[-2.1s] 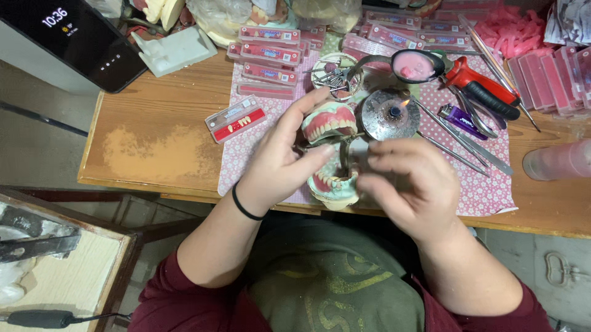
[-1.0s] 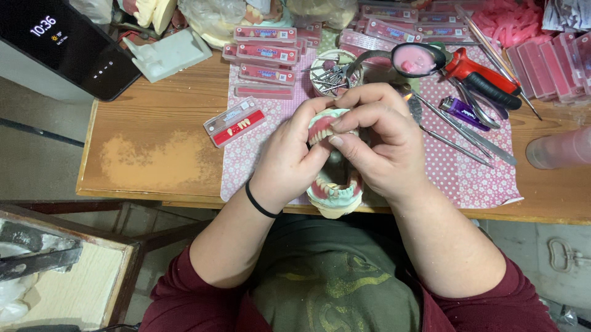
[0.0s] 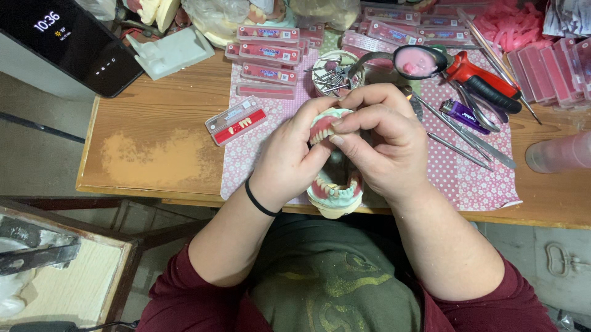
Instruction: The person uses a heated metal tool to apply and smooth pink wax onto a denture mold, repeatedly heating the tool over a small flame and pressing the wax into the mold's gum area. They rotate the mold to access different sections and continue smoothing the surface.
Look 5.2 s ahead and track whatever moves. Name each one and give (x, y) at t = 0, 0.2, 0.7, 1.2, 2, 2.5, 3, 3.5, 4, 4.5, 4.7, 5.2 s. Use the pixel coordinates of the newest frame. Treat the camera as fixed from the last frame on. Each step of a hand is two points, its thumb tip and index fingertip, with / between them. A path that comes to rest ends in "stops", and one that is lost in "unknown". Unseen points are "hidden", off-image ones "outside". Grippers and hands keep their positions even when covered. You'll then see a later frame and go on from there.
denture mold on hinged articulator: (334, 162) (334, 162) (334, 163) (335, 164) (346, 170) (345, 169) (344, 168) (345, 167) (342, 159) stops
left hand: (333, 137)/(337, 99) (334, 136)/(337, 100) (334, 142)/(333, 104) (315, 137)/(327, 104) (328, 168)/(345, 134) (326, 167)/(347, 136) (328, 166)/(347, 133) (327, 163)/(343, 135) (319, 138)/(330, 107) (347, 123)/(345, 112) (340, 119)/(343, 112) (338, 117)/(342, 114)
right hand: (335, 132)/(339, 127) (334, 133)/(339, 127) (342, 154)/(392, 69) (333, 225)/(368, 127) (345, 215)/(372, 142) (343, 210)/(371, 142) (343, 208)/(370, 140) (342, 206)/(368, 141) (345, 215)/(370, 138) (344, 214)/(367, 133) (344, 214)/(365, 134) (342, 214)/(359, 137)

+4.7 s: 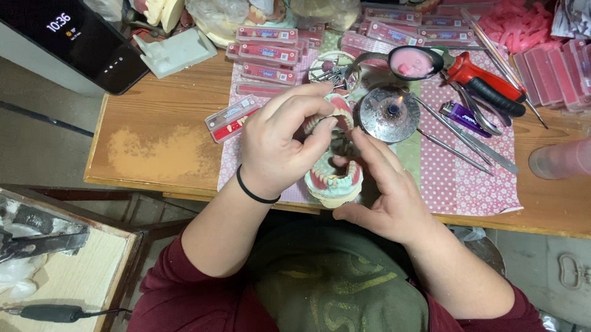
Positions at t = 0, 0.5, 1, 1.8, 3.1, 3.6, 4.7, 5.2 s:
denture mold on hinged articulator: (335, 153) (334, 153) (334, 153) (331, 153) (324, 144) (325, 144) (328, 144) (327, 151)
left hand: (328, 117)/(329, 110) (326, 115)/(329, 111) (326, 115)/(329, 110) (308, 119)/(326, 91) (297, 120)/(320, 97) (299, 119)/(322, 98) (304, 127)/(325, 97) (301, 142)/(324, 102)
right hand: (334, 212)/(356, 133) (332, 212)/(350, 135) (332, 212)/(350, 135) (332, 215)/(362, 127) (331, 174)/(346, 105) (333, 171)/(347, 105) (330, 190)/(355, 110) (329, 201)/(356, 123)

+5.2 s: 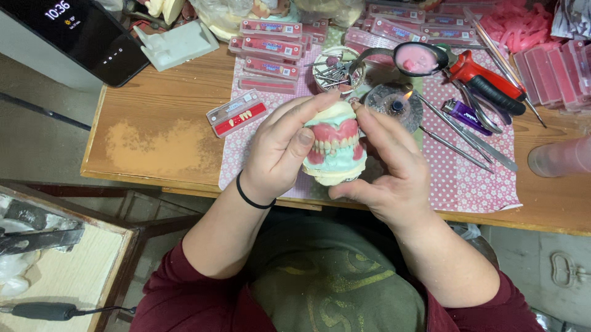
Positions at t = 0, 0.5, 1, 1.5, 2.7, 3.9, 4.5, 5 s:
left hand: (310, 133)/(333, 94) (312, 142)/(338, 106) (314, 143)/(339, 110) (314, 146)/(339, 109) (315, 145)/(340, 109) (321, 133)/(335, 104) (315, 134)/(333, 107) (301, 105)/(320, 82)
right hand: (334, 195)/(363, 116) (336, 198)/(364, 124) (334, 200)/(366, 125) (333, 200)/(365, 126) (334, 198)/(365, 125) (346, 202)/(365, 128) (486, 150)/(481, 141) (492, 158)/(492, 138)

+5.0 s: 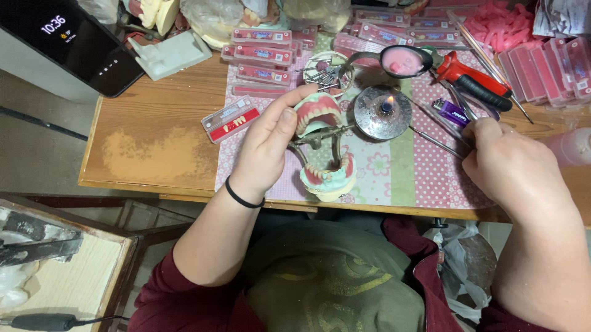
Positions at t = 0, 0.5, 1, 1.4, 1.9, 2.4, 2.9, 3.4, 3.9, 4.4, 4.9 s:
double-ended metal wax spatula: (448, 128) (512, 180) (506, 186) (404, 207) (410, 200) (460, 199) (439, 121) (399, 46) (396, 53) stops
left hand: (292, 110)/(311, 88) (324, 121)/(320, 83) (320, 104)/(314, 85) (321, 101)/(316, 84) (322, 102)/(318, 82) (322, 126)/(326, 94) (314, 135)/(328, 92) (324, 129)/(323, 90) stops
right hand: (482, 156)/(481, 137) (461, 154)/(475, 156) (452, 150)/(461, 147) (378, 192)/(376, 181) (388, 187)/(393, 176) (424, 179)/(413, 144) (353, 107)/(347, 95) (338, 99)/(357, 73) (337, 104)/(355, 84) stops

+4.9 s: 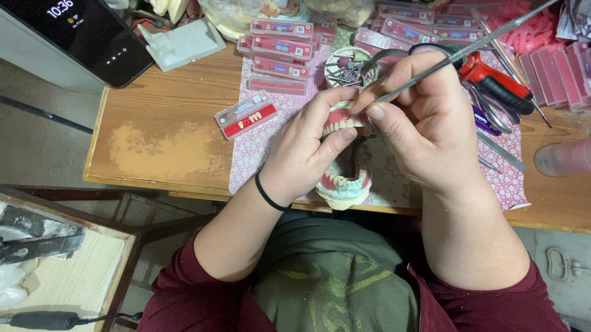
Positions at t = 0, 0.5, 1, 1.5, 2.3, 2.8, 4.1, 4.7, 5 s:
denture mold on hinged articulator: (344, 154) (343, 154) (345, 153) (348, 156) (356, 163) (356, 163) (358, 147) (352, 144) (351, 153)
double-ended metal wax spatula: (455, 57) (456, 57) (443, 155) (399, 175) (411, 188) (410, 188) (414, 181) (410, 177) (416, 188)
left hand: (353, 129)/(349, 92) (353, 130)/(350, 92) (332, 129)/(346, 89) (335, 133)/(347, 100) (342, 162)/(363, 123) (342, 163)/(363, 122) (342, 202)/(337, 93) (347, 195)/(336, 93) (357, 188)/(349, 113)
right hand: (373, 108)/(394, 89) (375, 108)/(394, 88) (411, 138)/(402, 131) (356, 210)/(393, 171) (359, 209)/(406, 183) (357, 208)/(404, 183) (373, 180)/(404, 162) (365, 167)/(400, 158) (366, 201)/(411, 179)

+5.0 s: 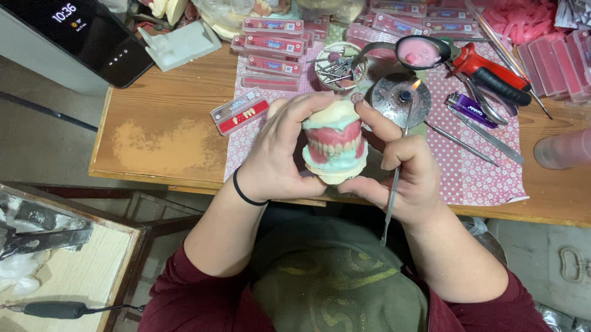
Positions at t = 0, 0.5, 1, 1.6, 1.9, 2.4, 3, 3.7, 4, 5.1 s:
denture mold on hinged articulator: (333, 142) (333, 146) (334, 145) (333, 145) (333, 146) (335, 144) (340, 137) (340, 130) (338, 130) (345, 141)
double-ended metal wax spatula: (396, 175) (393, 176) (393, 176) (393, 177) (393, 177) (395, 176) (397, 175) (399, 181) (404, 180) (497, 199)
left hand: (342, 178)/(329, 102) (337, 178)/(334, 109) (339, 178)/(334, 110) (339, 176)/(333, 110) (336, 175)/(332, 109) (342, 176)/(332, 108) (338, 192)/(335, 95) (317, 119)/(331, 82) (307, 110)/(323, 79) (350, 132)/(334, 82)
right hand: (349, 189)/(391, 166) (347, 191)/(388, 169) (347, 191)/(387, 171) (346, 190)/(386, 170) (346, 190)/(386, 171) (349, 191)/(389, 171) (355, 181)/(390, 169) (357, 173)/(395, 166) (357, 180)/(396, 171) (483, 185)/(460, 141)

